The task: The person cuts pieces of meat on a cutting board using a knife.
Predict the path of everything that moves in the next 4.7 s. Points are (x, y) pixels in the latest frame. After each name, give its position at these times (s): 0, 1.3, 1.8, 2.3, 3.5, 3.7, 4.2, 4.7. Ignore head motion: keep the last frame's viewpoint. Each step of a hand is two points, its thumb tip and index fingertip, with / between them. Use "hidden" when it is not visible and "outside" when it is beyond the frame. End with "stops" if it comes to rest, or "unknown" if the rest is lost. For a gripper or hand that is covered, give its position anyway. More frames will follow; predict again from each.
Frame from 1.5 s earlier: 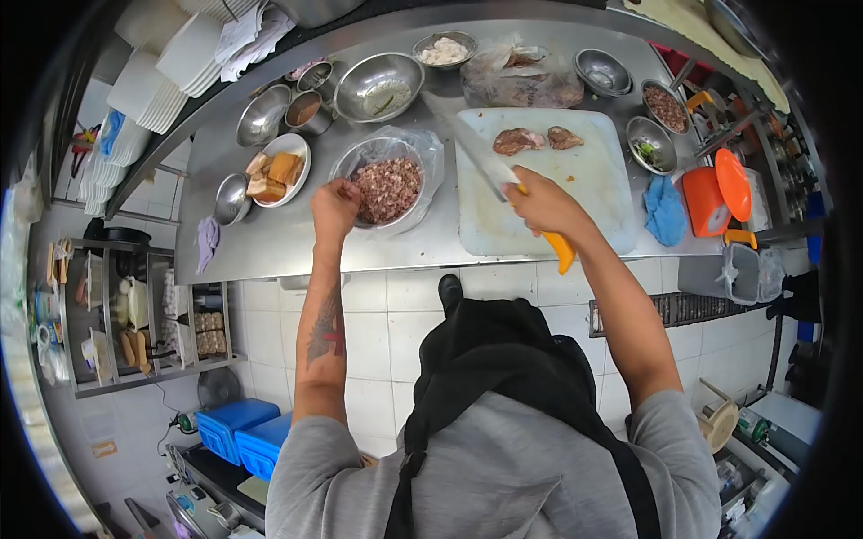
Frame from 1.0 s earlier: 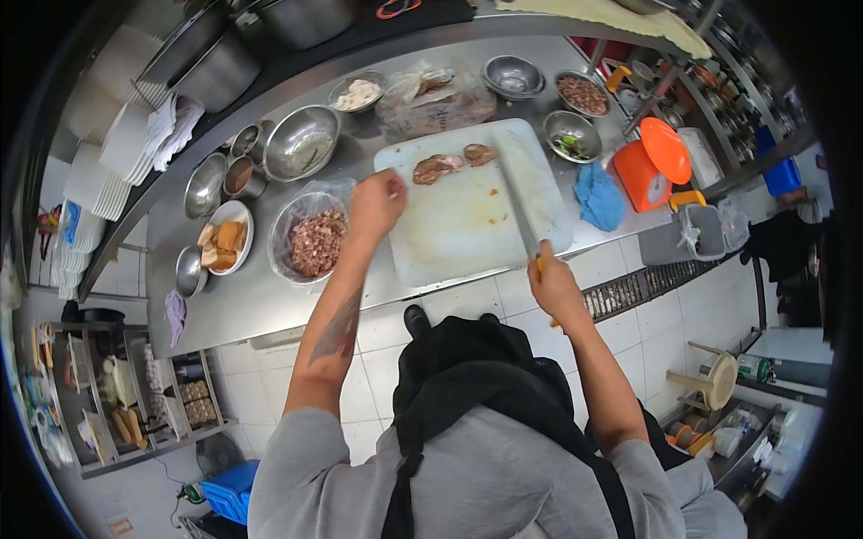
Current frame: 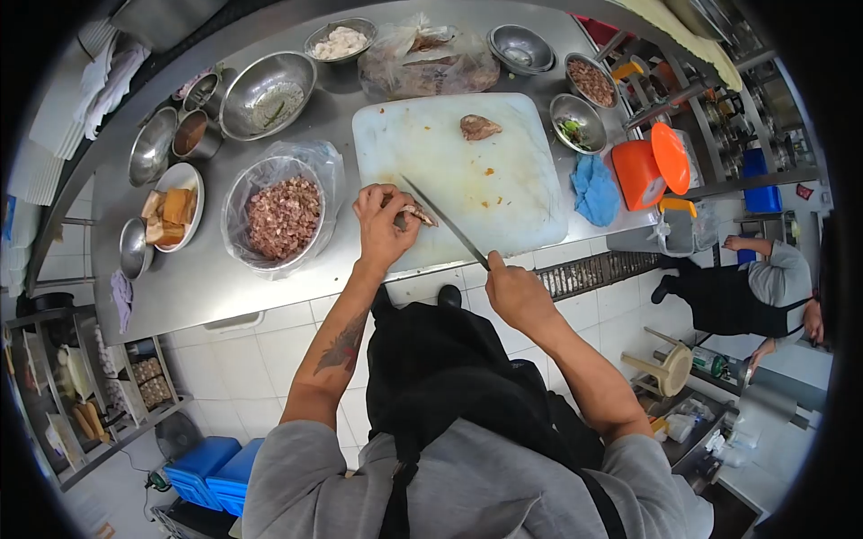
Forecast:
long knife with yellow handle: (468, 245) (476, 225) (460, 234) (445, 233) (446, 233) (441, 227) (452, 225) (449, 234)
right hand: (493, 280)/(495, 266) (499, 260)/(506, 254) (478, 257)/(484, 252) (477, 274)/(475, 261) (476, 268)/(475, 248) (465, 252)/(471, 243) (480, 256)/(491, 247) (474, 261)/(475, 250)

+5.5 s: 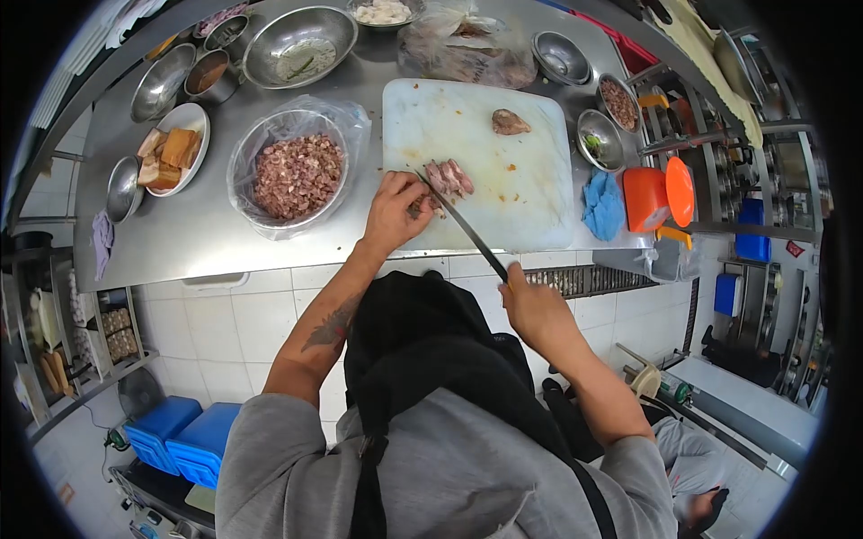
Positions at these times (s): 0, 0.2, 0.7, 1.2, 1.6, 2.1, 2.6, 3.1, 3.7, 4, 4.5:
long knife with yellow handle: (483, 248) (459, 233) (452, 209) (489, 261) (461, 233) (472, 224) (469, 236) (521, 215) (530, 264) (491, 247) (474, 235)
large piece of pinkish meat: (426, 201) (424, 201) (427, 205) (427, 205) (425, 205) (427, 204) (422, 206) (444, 198) (450, 192) (431, 210) (437, 212)
small brown meat offcut: hidden hidden hidden hidden hidden hidden hidden (401, 220) (472, 121) stops
bunch of pink meat strips: (450, 178) (450, 178) (450, 178) (450, 178) (450, 178) (450, 178) (450, 178) (450, 178) (450, 178) (453, 177) (467, 168)
left hand: (424, 204)/(425, 192) (423, 200)/(422, 188) (428, 206)/(429, 192) (425, 205)/(425, 193) (427, 202)/(423, 191) (423, 206)/(421, 196) (420, 205)/(420, 197) (423, 231)/(415, 218) (428, 206)/(451, 200) (410, 214)/(433, 196) (430, 215)/(436, 195)
right hand: (502, 288)/(515, 274) (475, 275)/(485, 261) (469, 234)/(479, 225) (511, 302)/(523, 291) (477, 273)/(487, 257) (495, 257)/(506, 247) (495, 268)/(498, 259) (530, 247)/(531, 238) (539, 295)/(544, 293) (505, 270)/(509, 268) (492, 267)/(497, 258)

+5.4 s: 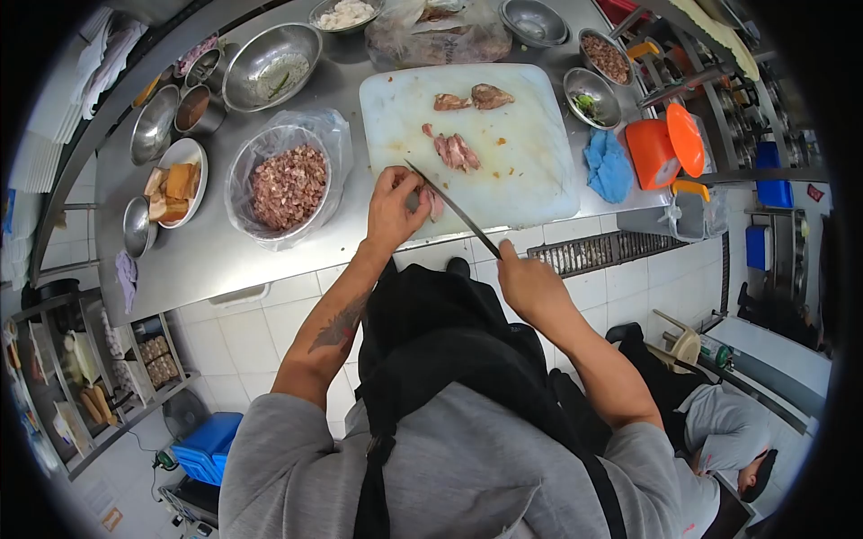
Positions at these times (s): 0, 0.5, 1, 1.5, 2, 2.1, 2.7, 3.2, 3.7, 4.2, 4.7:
long knife with yellow handle: (473, 228) (446, 209) (459, 219) (462, 225) (459, 202) (477, 201) (495, 225) (502, 225) (483, 218) (470, 213) (465, 224)
left hand: (424, 196)/(420, 184) (419, 194)/(416, 184) (426, 207)/(424, 197) (424, 206)/(421, 196) (415, 197)/(412, 190) (410, 195)/(408, 178) (414, 141)/(423, 148) (436, 197)/(432, 171) (441, 193)/(407, 152) (434, 204)/(430, 189) (432, 207)/(430, 195)
right hand: (504, 266)/(510, 255) (477, 244)/(477, 235) (495, 253)/(497, 243) (498, 262)/(501, 255) (480, 225)/(488, 220) (495, 221)/(502, 220) (513, 248)/(512, 249) (518, 249)/(521, 239) (499, 250)/(505, 238) (497, 253)/(500, 240) (493, 261)/(497, 250)

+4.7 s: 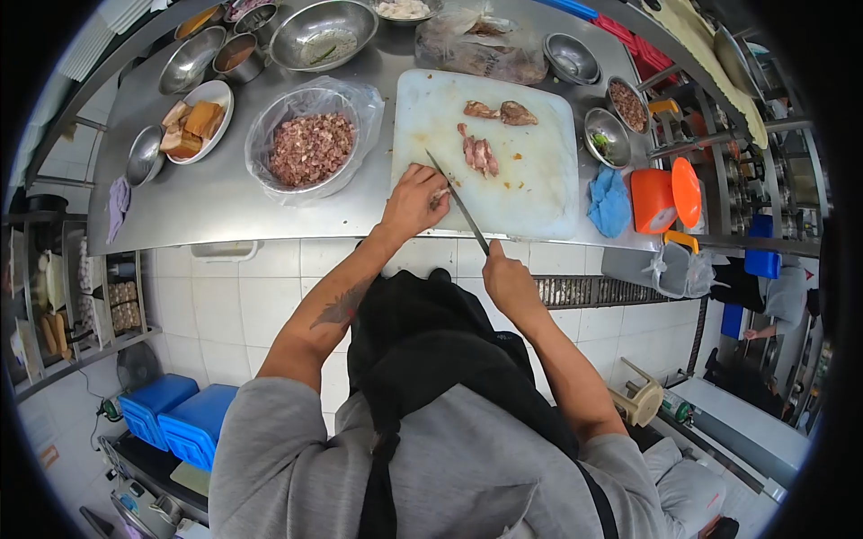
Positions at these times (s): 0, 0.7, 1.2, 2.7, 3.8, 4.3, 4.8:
long knife with yellow handle: (471, 222) (474, 221) (466, 217) (458, 225) (451, 223) (485, 245) (459, 222)
left hand: (443, 199)/(444, 187) (439, 195)/(437, 184) (439, 197)/(437, 186) (430, 200)/(427, 192) (417, 206)/(417, 196) stops
right hand: (491, 262)/(495, 253) (499, 260)/(504, 252) (489, 250)/(494, 245) (479, 260)/(484, 252) (478, 258)/(479, 247) (515, 282)/(516, 270) (485, 256)/(488, 246)

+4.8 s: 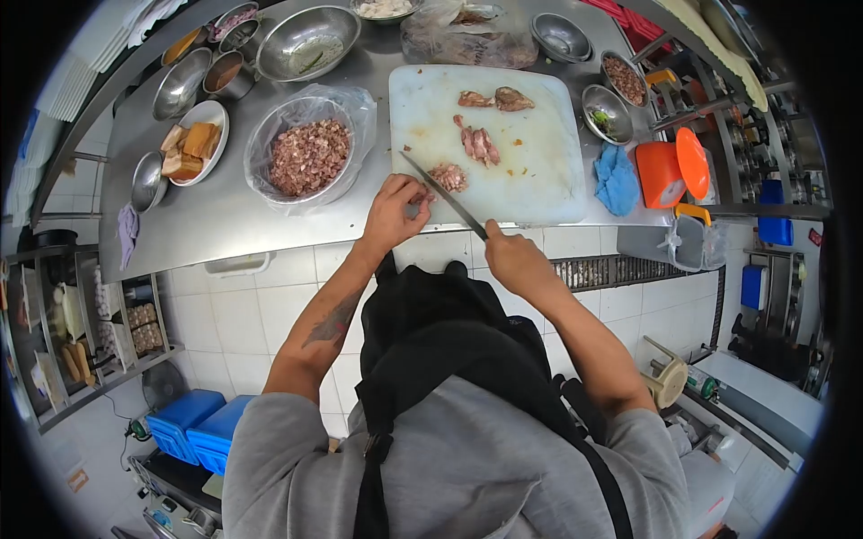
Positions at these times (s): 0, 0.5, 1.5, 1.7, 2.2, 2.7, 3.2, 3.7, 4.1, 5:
long knife with yellow handle: (464, 214) (456, 213) (469, 214) (481, 240) (472, 220) (466, 230) (463, 228) (452, 219) (449, 221) (501, 249)
right hand: (493, 247)/(495, 236) (487, 242)/(486, 231) (498, 247)/(498, 236) (515, 272)/(516, 262) (496, 247)/(501, 238) (498, 263)/(497, 253) (490, 258)/(491, 246) (487, 250)/(483, 240) (483, 252)/(479, 238) (527, 284)/(529, 271)

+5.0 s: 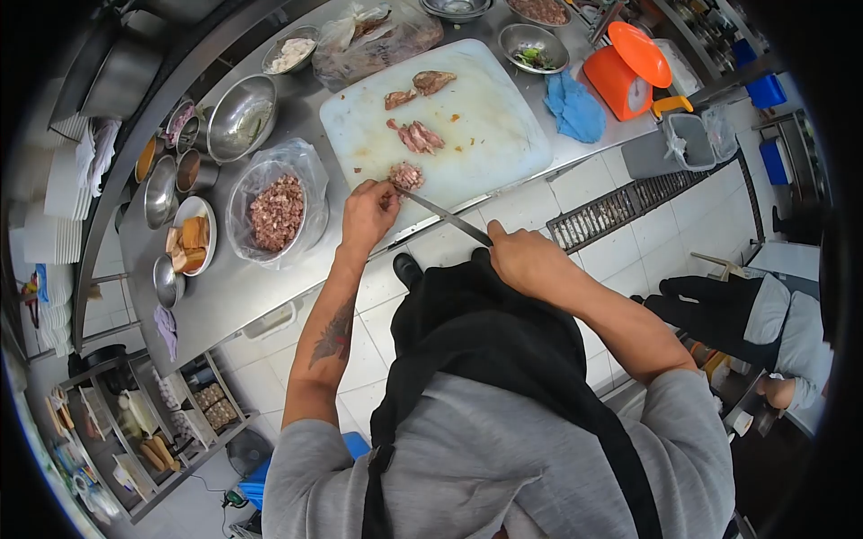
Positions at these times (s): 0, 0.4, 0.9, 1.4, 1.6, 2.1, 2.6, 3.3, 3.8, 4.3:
long knife with yellow handle: (462, 226) (438, 207) (457, 230) (435, 208) (455, 219) (430, 206) (442, 227) (449, 187) (469, 184) (462, 192)
left hand: (394, 199)/(392, 195) (387, 197)/(385, 192) (394, 200)/(393, 195) (385, 204)/(382, 197) (392, 204)/(390, 200) (371, 214)/(368, 206) (383, 217)/(379, 212) (376, 207)/(369, 190) (394, 187)/(409, 167) (407, 183)/(403, 165)
right hand: (500, 251)/(501, 237) (475, 232)/(476, 223) (493, 253)/(497, 246) (469, 226)/(479, 219) (487, 233)/(495, 224) (464, 222)/(473, 215) (483, 243)/(490, 234) (471, 201)/(489, 203) (495, 202)/(512, 201) (488, 213)/(500, 212)

